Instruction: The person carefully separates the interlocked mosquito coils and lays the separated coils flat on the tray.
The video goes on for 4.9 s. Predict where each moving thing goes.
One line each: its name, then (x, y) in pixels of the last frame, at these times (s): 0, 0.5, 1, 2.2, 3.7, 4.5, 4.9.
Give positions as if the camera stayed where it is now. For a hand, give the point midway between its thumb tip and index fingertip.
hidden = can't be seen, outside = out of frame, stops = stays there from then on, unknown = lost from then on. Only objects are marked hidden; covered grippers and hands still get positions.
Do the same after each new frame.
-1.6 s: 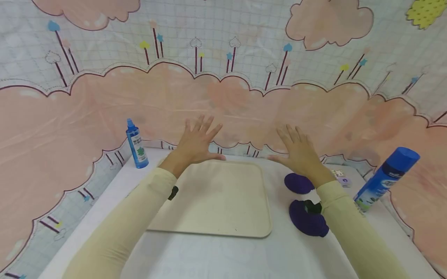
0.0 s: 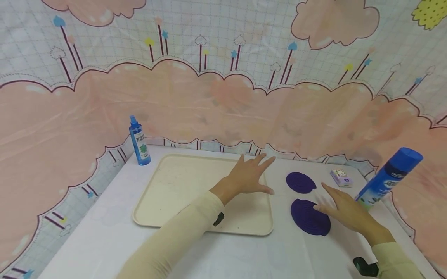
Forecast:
purple spiral mosquito coil: (310, 217) (310, 217) (310, 217) (310, 217) (294, 190) (291, 186) (284, 179)
purple spiral mosquito coil: (310, 217) (310, 217) (310, 217) (310, 217) (294, 190) (291, 186) (284, 179)
left hand: (270, 175) (293, 199) (296, 215) (292, 217) (276, 192) (271, 184) (262, 177)
right hand: (313, 194) (313, 204) (313, 212) (312, 222) (296, 196) (302, 184) (294, 176)

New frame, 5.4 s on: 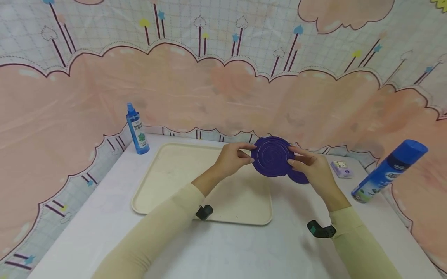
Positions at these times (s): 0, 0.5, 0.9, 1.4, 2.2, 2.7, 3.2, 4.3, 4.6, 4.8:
purple spiral mosquito coil: (272, 157) (263, 141) (257, 140) (256, 141) (256, 143) (256, 145) (258, 148) (254, 152) stops
purple spiral mosquito coil: (272, 157) (263, 141) (257, 140) (256, 141) (256, 143) (256, 145) (258, 148) (255, 152) stops
left hand: (250, 154) (240, 140) (234, 138) (232, 137) (231, 139) (232, 140) (235, 143) (237, 141) (237, 146) (236, 147)
right hand: (283, 154) (276, 139) (270, 138) (269, 139) (272, 141) (272, 142) (270, 147) (268, 151) stops

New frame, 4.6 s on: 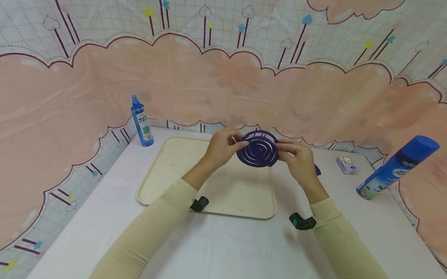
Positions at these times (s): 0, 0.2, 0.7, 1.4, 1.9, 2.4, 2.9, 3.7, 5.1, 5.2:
purple spiral mosquito coil: (257, 149) (257, 149) (255, 150) (254, 150) (253, 149) (244, 146) (230, 142) (208, 143) (201, 156) (201, 157)
purple spiral mosquito coil: (258, 148) (258, 148) (258, 148) (256, 149) (260, 148) (266, 143) (270, 142) (259, 155) (248, 161) (248, 161)
left hand: (241, 141) (241, 142) (239, 140) (238, 140) (237, 139) (229, 134) (213, 132) (192, 135) (184, 149) (183, 150)
right hand: (272, 148) (271, 148) (270, 146) (269, 146) (270, 144) (276, 140) (280, 141) (268, 151) (256, 159) (255, 159)

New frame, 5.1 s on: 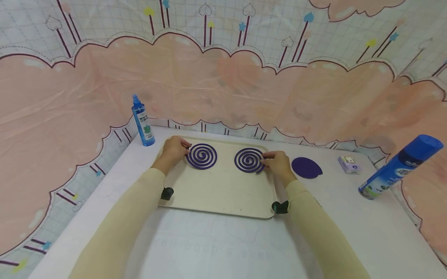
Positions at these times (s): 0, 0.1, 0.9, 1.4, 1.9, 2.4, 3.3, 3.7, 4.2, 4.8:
purple spiral mosquito coil: (307, 167) (307, 167) (307, 167) (307, 167) (307, 167) (307, 167) (304, 166) (304, 165) (304, 165) (284, 157)
purple spiral mosquito coil: (307, 167) (307, 167) (307, 167) (307, 167) (307, 167) (307, 167) (304, 166) (304, 165) (304, 165) (284, 157)
left hand: (185, 149) (185, 149) (185, 154) (185, 154) (187, 149) (204, 145) (258, 156) (268, 162) (271, 164) (268, 155)
right hand: (257, 158) (257, 158) (255, 161) (255, 161) (266, 157) (290, 156) (308, 167) (306, 170) (307, 165) (289, 157)

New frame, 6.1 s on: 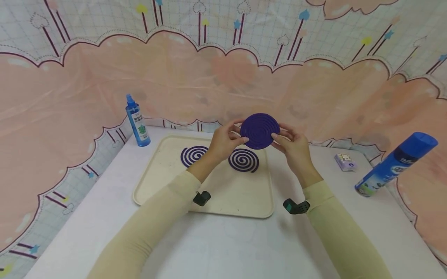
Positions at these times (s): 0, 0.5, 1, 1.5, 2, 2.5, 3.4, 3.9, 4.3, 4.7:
purple spiral mosquito coil: (260, 131) (254, 128) (252, 129) (251, 132) (251, 134) (250, 136) stops
purple spiral mosquito coil: (260, 131) (254, 128) (252, 129) (251, 132) (251, 134) (250, 136) stops
left hand: (242, 130) (236, 128) (234, 130) (233, 131) (233, 133) (233, 134) (234, 135) (231, 135) stops
right hand: (270, 130) (266, 128) (264, 130) (264, 130) (267, 132) (263, 136) (265, 136) (265, 138) stops

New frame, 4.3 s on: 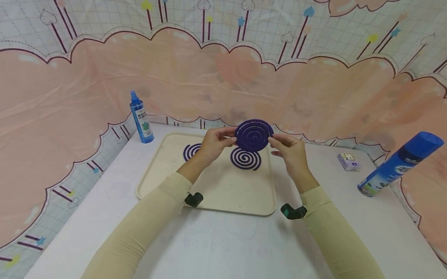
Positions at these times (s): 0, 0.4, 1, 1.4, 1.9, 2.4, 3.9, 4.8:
purple spiral mosquito coil: (254, 136) (253, 136) (253, 136) (253, 137) (253, 137) (253, 139) (242, 137) (212, 149)
purple spiral mosquito coil: (254, 136) (253, 136) (253, 138) (253, 138) (253, 139) (255, 140) (265, 142) (266, 157)
left hand: (233, 134) (233, 135) (232, 135) (232, 137) (232, 138) (233, 139) (222, 133) (193, 142)
right hand: (266, 137) (265, 138) (265, 138) (264, 139) (265, 140) (263, 143) (270, 139) (271, 150)

